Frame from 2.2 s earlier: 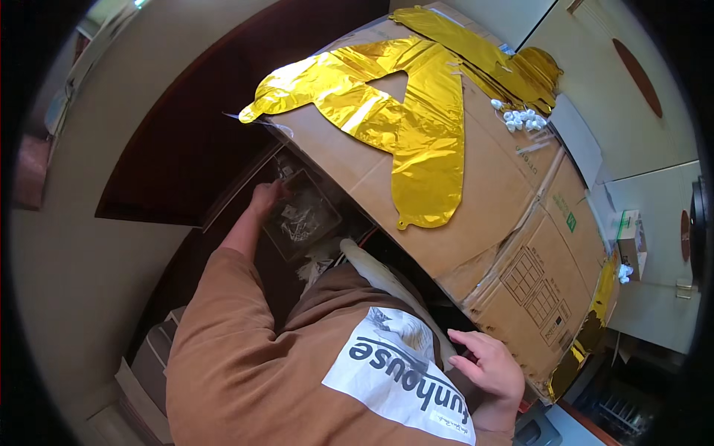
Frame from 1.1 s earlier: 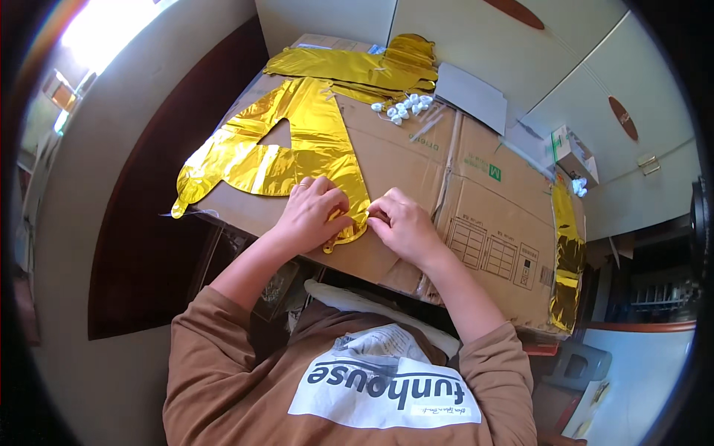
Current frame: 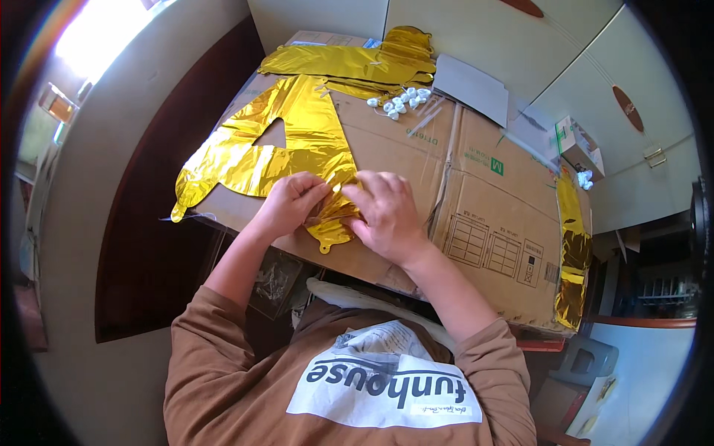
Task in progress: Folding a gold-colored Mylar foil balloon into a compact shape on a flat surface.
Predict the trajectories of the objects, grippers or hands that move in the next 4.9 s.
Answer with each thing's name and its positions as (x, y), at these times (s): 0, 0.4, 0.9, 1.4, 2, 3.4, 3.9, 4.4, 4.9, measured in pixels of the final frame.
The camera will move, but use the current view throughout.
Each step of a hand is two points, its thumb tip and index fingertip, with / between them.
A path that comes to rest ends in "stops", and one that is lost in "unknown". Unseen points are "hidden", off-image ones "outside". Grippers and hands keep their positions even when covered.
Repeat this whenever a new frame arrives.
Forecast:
gold foil letter A balloon: (281, 159) (291, 156) (256, 133) (115, 145) (376, 214) (424, 221) stops
gold foil letter L balloon: (573, 251) (573, 251) (573, 251) (573, 251) (573, 251) (567, 237) (565, 245) (600, 318) hidden
left hand: (325, 185)/(323, 192) (275, 130)/(287, 135) (178, 92)/(192, 86) (44, 174)/(50, 159) (469, 249)/(466, 260) (558, 201)/(558, 192) (564, 194)/(563, 188) (558, 233)/(560, 203) (572, 236)/(576, 201)
right hand: (352, 216)/(356, 199) (344, 238)/(355, 223) (326, 198)/(326, 154) (326, 200)/(327, 154) (469, 203)/(455, 190) (561, 194)/(560, 197) (570, 197)/(567, 201) (636, 318)/(633, 307) unknown

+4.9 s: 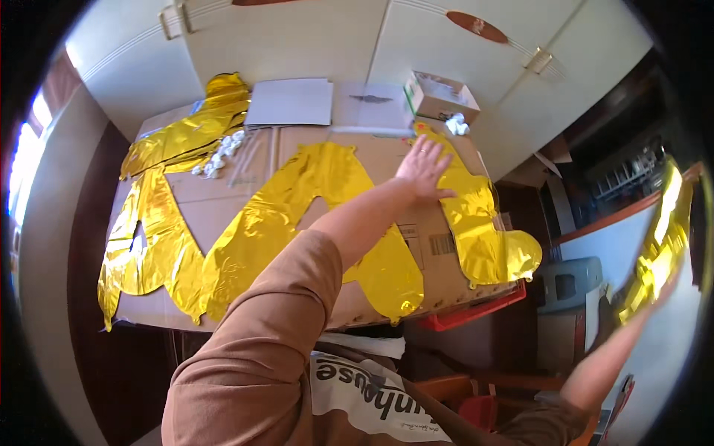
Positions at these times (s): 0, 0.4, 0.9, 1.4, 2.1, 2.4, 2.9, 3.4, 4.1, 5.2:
gold foil letter L balloon: (660, 245) (363, 223) (318, 224) (317, 223) (300, 202) (361, 221) stops
gold foil letter balloon with red valve: (192, 134) (192, 134) (192, 134) (192, 134) (170, 140) (171, 140) (173, 139) (173, 140) (114, 106) (334, 86)
left hand: (450, 190)/(441, 152) (374, 204)/(377, 193) (268, 276)/(267, 245) (223, 137)/(222, 132) (228, 106)/(224, 113) (224, 102)/(221, 106) (230, 119)/(227, 117) (228, 115)/(224, 116) (94, 82)/(91, 78) (288, 156)/(289, 140)
right hand: (661, 245)/(660, 233) (360, 91)/(362, 97) (314, 129)/(324, 133) (314, 138)/(321, 142) (284, 127)/(290, 129) (265, 118)/(269, 121) (240, 109)/(240, 110) (242, 103)/(241, 102) (220, 129)/(226, 116) (432, 28)/(418, 17)

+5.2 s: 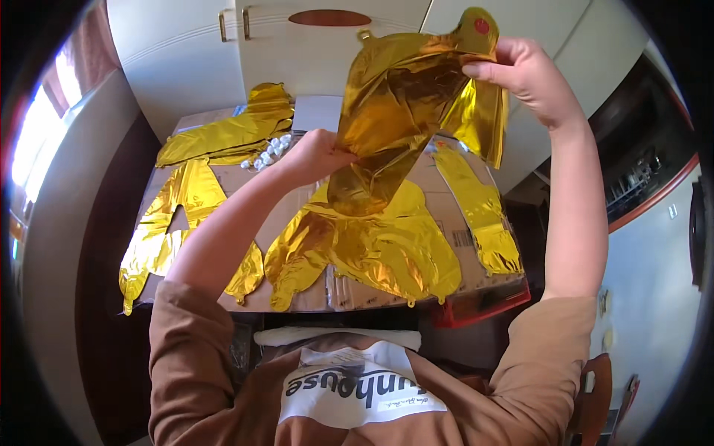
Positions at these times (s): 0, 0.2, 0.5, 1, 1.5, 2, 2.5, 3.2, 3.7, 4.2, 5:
gold foil letter balloon with red valve: (413, 100) (422, 105) (372, 205) (372, 209) (376, 225) (375, 233) (379, 242) (374, 244) (376, 243) (380, 244) (384, 242)
left hand: (352, 154)/(350, 142) (357, 112)/(357, 105) (340, 157)/(347, 152) (342, 221)/(348, 199) (343, 224)/(346, 204) (341, 230)/(346, 208) (347, 246)/(352, 223) (326, 241)/(332, 218) (326, 238)/(332, 216) (326, 240)/(331, 217) (348, 244)/(355, 228)
right hand: (470, 71)/(461, 63) (496, 128)/(502, 106) (406, 270)/(402, 261) (394, 283)/(391, 271) (428, 301)/(431, 294) (416, 298)/(412, 306) (422, 296)/(421, 292) (425, 301)/(427, 294) (426, 298)/(428, 293) (426, 299)/(427, 295) (424, 297)/(426, 289)

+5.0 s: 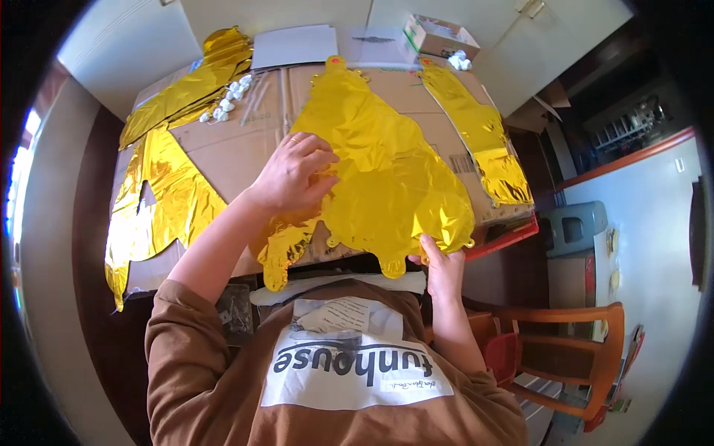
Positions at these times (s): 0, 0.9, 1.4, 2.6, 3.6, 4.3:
gold foil letter balloon with red valve: (368, 173) (360, 159) (360, 166) (359, 167) (362, 166) (359, 154)
left hand: (328, 181)/(334, 161) (354, 210)/(369, 188) (350, 205)/(372, 189) (382, 200)/(395, 188) (382, 200)/(392, 192) (379, 190)/(388, 177)
right hand: (424, 234)/(427, 224) (369, 252)/(377, 231) (394, 224)/(394, 203) (406, 244)/(396, 220) (405, 255)/(398, 241) (403, 130)/(416, 128)

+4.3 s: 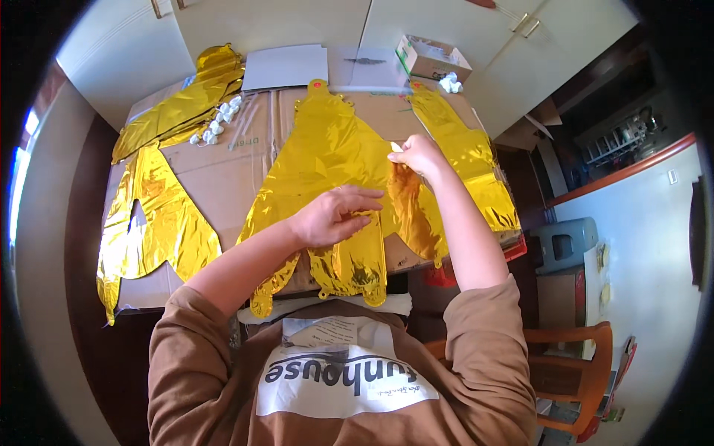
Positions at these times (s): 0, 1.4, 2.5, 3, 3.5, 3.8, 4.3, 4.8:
gold foil letter balloon with red valve: (344, 184) (352, 194) (344, 195) (346, 195) (343, 197) (338, 194) stops
left hand: (363, 220)/(372, 206) (340, 183)/(344, 165) (334, 161)/(335, 148) (358, 159)/(364, 151) (351, 148)/(358, 138) (293, 180)/(296, 165) (287, 207)/(288, 187) (287, 213)/(287, 192)
right hand: (390, 156)/(404, 152) (390, 144)/(398, 148) (374, 176)/(368, 160) (378, 185)/(373, 169) (378, 191)/(375, 183) (371, 186)/(371, 176) (364, 182)/(361, 163) (366, 181)/(362, 162)

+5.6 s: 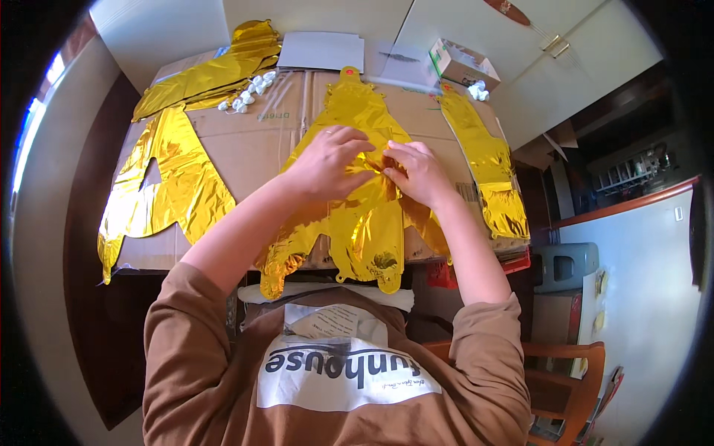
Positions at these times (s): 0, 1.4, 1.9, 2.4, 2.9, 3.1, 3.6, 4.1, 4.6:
gold foil letter A balloon: (318, 212) (319, 217) (319, 217) (319, 216) (320, 207) (323, 204) (320, 186) (323, 194) (317, 196)
left hand: (364, 177)/(369, 147) (369, 194)/(375, 155) (361, 181)/(375, 156) (351, 179)/(371, 153) (357, 160)/(366, 140) (378, 150)/(386, 140) (389, 150)/(395, 135) (390, 150)/(393, 132) (390, 146)/(391, 130)
right hand: (390, 171)/(388, 153) (380, 239)/(391, 235) (408, 182)/(410, 165) (396, 190)/(399, 165) (390, 194)/(396, 166) (391, 196)/(397, 166) (390, 211)/(396, 174) (409, 215)/(406, 195) (376, 215)/(384, 175)

